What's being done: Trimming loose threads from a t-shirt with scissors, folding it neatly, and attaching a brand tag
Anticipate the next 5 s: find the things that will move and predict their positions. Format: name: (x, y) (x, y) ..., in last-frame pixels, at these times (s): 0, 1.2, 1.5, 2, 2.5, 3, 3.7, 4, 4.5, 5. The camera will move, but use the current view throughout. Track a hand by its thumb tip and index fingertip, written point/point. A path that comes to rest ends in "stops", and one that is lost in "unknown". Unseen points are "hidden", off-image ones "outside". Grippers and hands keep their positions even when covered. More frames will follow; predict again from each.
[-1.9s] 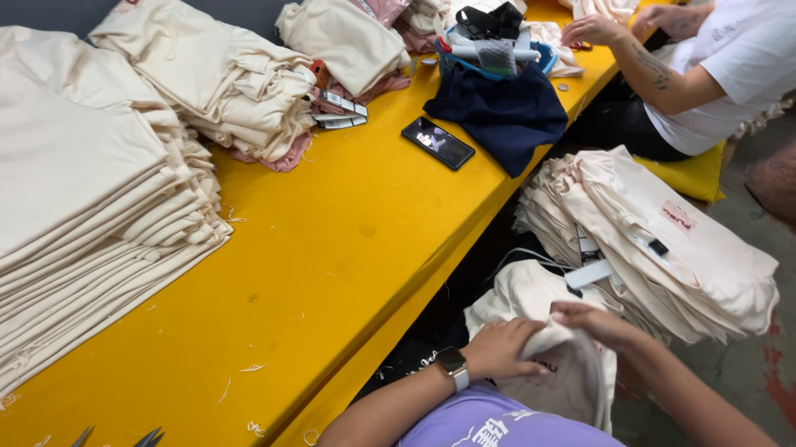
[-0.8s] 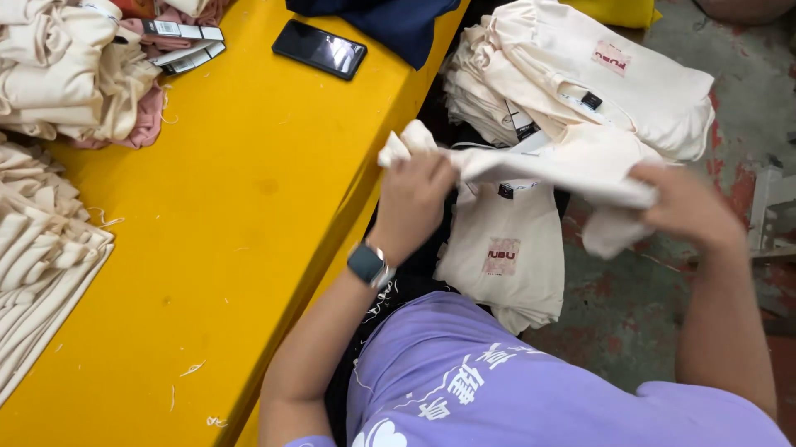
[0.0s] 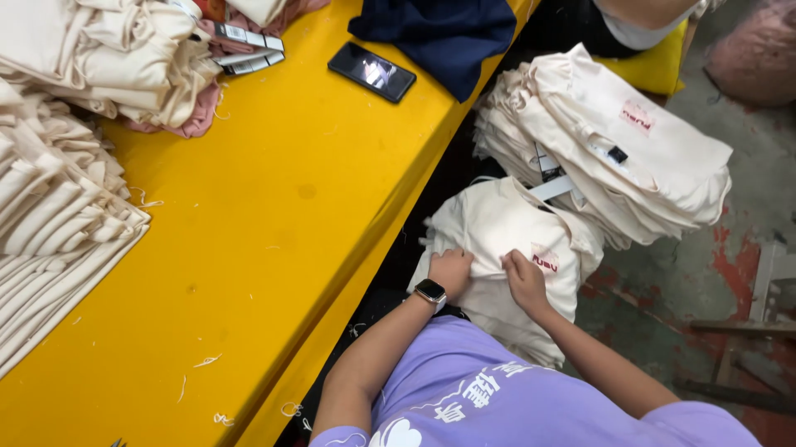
cream FUBU t-shirt: (510, 248) (210, 242) (254, 269) (280, 255) (272, 255) (266, 257) (269, 256) (267, 261) (295, 264) (287, 265)
left hand: (473, 281)/(472, 257) outside outside (61, 317)/(53, 300) (92, 358)/(67, 334) (69, 367)/(49, 345) (54, 360)/(46, 345) (54, 358)/(46, 345) (139, 283)/(131, 280) (139, 278)/(129, 280)
right hand: (500, 263)/(505, 265) (404, 74)/(418, 84) (355, 193)/(344, 185) (154, 278)/(103, 239) (206, 279)/(159, 231) (208, 275)/(163, 227) (191, 275)/(144, 238) (224, 146)/(205, 143) (244, 174)/(243, 164) (305, 190)/(309, 185)

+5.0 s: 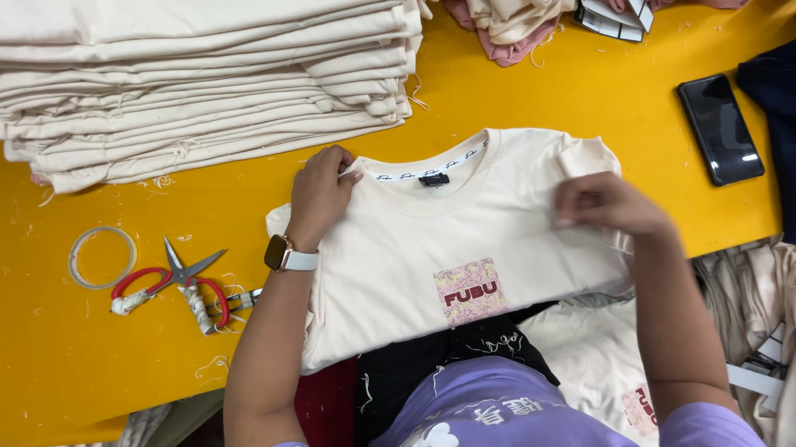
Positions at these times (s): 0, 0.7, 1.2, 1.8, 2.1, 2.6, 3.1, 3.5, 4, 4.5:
small black thread snips: (244, 299) (244, 299) (244, 299) (244, 299) (244, 299) (244, 299) (244, 299) (244, 299) (244, 299) (329, 291)
left hand: (357, 174)/(349, 169) (343, 179)/(340, 168) (362, 318)/(380, 302) (392, 308)/(390, 285) (397, 302)/(384, 277) (376, 293)/(375, 281) (330, 253)/(341, 233) (324, 251)/(334, 243) (328, 256)/(342, 248) (269, 299)/(265, 284)
right hand: (562, 224)/(569, 222) (503, 128)/(504, 126) (577, 254)/(572, 258) (522, 281)/(525, 292) (546, 289)/(551, 278) (534, 232)/(556, 240) (564, 208)/(554, 202) (543, 237)/(543, 207) (532, 240)/(533, 223) (531, 233)/(527, 221)

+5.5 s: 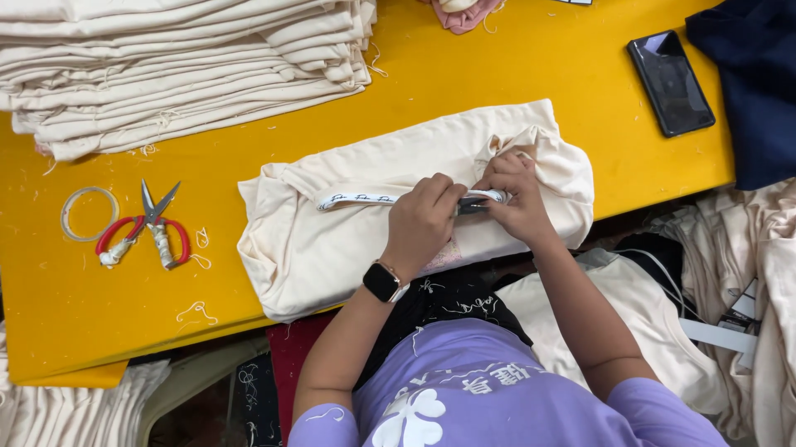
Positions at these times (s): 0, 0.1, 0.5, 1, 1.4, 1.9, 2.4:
small black thread snips: (468, 204) (468, 196) (467, 194) (420, 180) (444, 198) (461, 202) (437, 198)
left hand: (456, 193)/(461, 191) (452, 185)/(460, 189) (450, 195)/(463, 191) (430, 182)/(427, 177) (456, 207)/(444, 189) (450, 210)/(455, 200) (446, 210)/(443, 196)
right hand: (467, 201)/(473, 198) (465, 202)/(473, 201) (467, 204)/(475, 203) (467, 212)/(475, 181) (474, 202)/(471, 201) (475, 192)/(476, 195) (463, 209)/(465, 205)

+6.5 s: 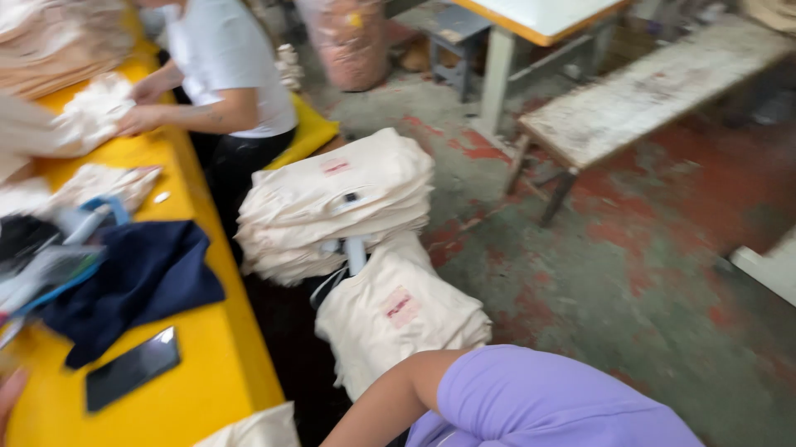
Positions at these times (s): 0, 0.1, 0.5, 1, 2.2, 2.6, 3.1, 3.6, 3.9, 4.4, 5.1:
cream FUBU t-shirt: (255, 431) (229, 445) outside outside outside outside outside outside outside outside outside
left hand: (216, 412)/(214, 434) outside outside outside outside outside outside outside outside outside outside

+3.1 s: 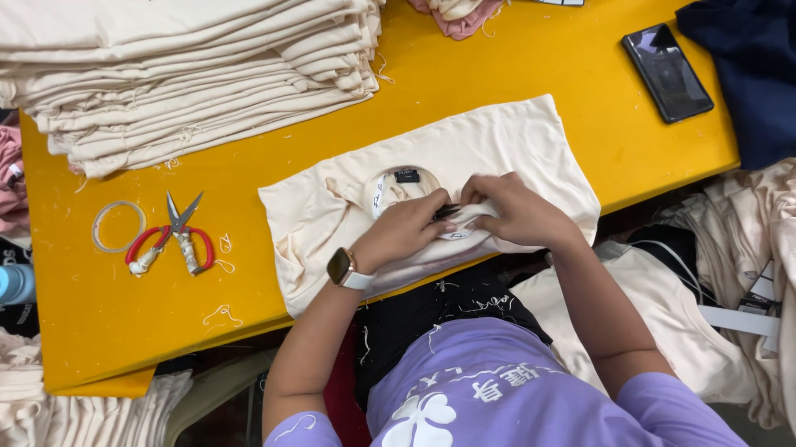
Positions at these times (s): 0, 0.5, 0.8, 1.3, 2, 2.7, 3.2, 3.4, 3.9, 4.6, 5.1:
small black thread snips: (444, 211) (434, 210) (451, 228) (455, 216) (437, 224) (449, 226) (444, 227) (450, 232) (454, 230) (468, 225) (441, 230)
left hand: (448, 222)/(447, 209) (445, 235)/(435, 214) (454, 238)/(454, 220) (451, 231)/(450, 215) (447, 238)/(440, 219) (447, 231)/(441, 227) (442, 234)/(437, 224) (446, 237)/(441, 229) (450, 238)/(447, 227) (461, 234)/(457, 227) (447, 243)/(441, 223)
right hand: (473, 223)/(464, 196) (460, 235)/(458, 223) (464, 232)/(465, 228) (472, 232)/(468, 234) (464, 237)/(459, 238) (476, 223)/(475, 230) (476, 229)/(470, 231) (480, 228)/(470, 232) (482, 227)/(475, 232) (480, 222)/(477, 229) (504, 226)/(499, 231)

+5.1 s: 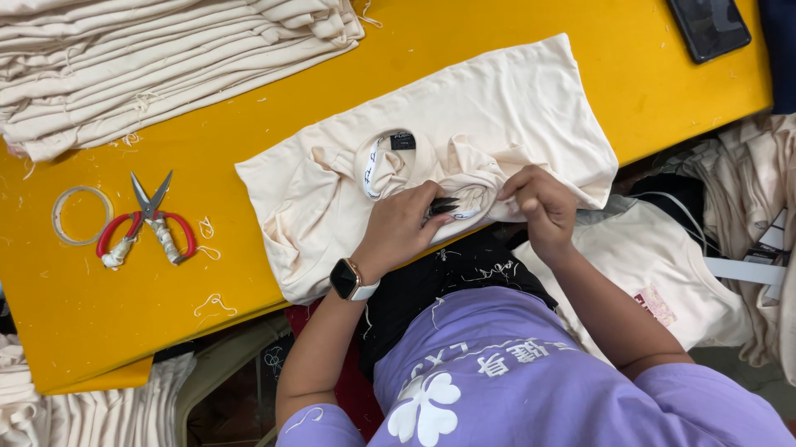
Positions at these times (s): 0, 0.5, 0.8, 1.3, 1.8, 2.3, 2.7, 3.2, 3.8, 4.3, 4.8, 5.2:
small black thread snips: (442, 205) (466, 207) (449, 188) (457, 194) (467, 200) (454, 198) (439, 206) (457, 216) (445, 207) (453, 204) (446, 203) (461, 209)
left hand: (448, 219)/(441, 197) (467, 219)/(468, 202) (467, 198)/(462, 191) (470, 209)/(460, 197) (471, 212)/(463, 200) (468, 213)/(457, 201) (449, 218)/(436, 198) (456, 224)/(451, 215) (465, 218)/(456, 202) (459, 217)/(455, 204) (450, 214)/(437, 197) (459, 217)/(452, 206)
right hand: (514, 201)/(506, 205) (474, 209)/(476, 199) (472, 209)/(477, 203) (474, 212)/(478, 207) (475, 214)/(481, 208) (472, 211)/(475, 207) stops

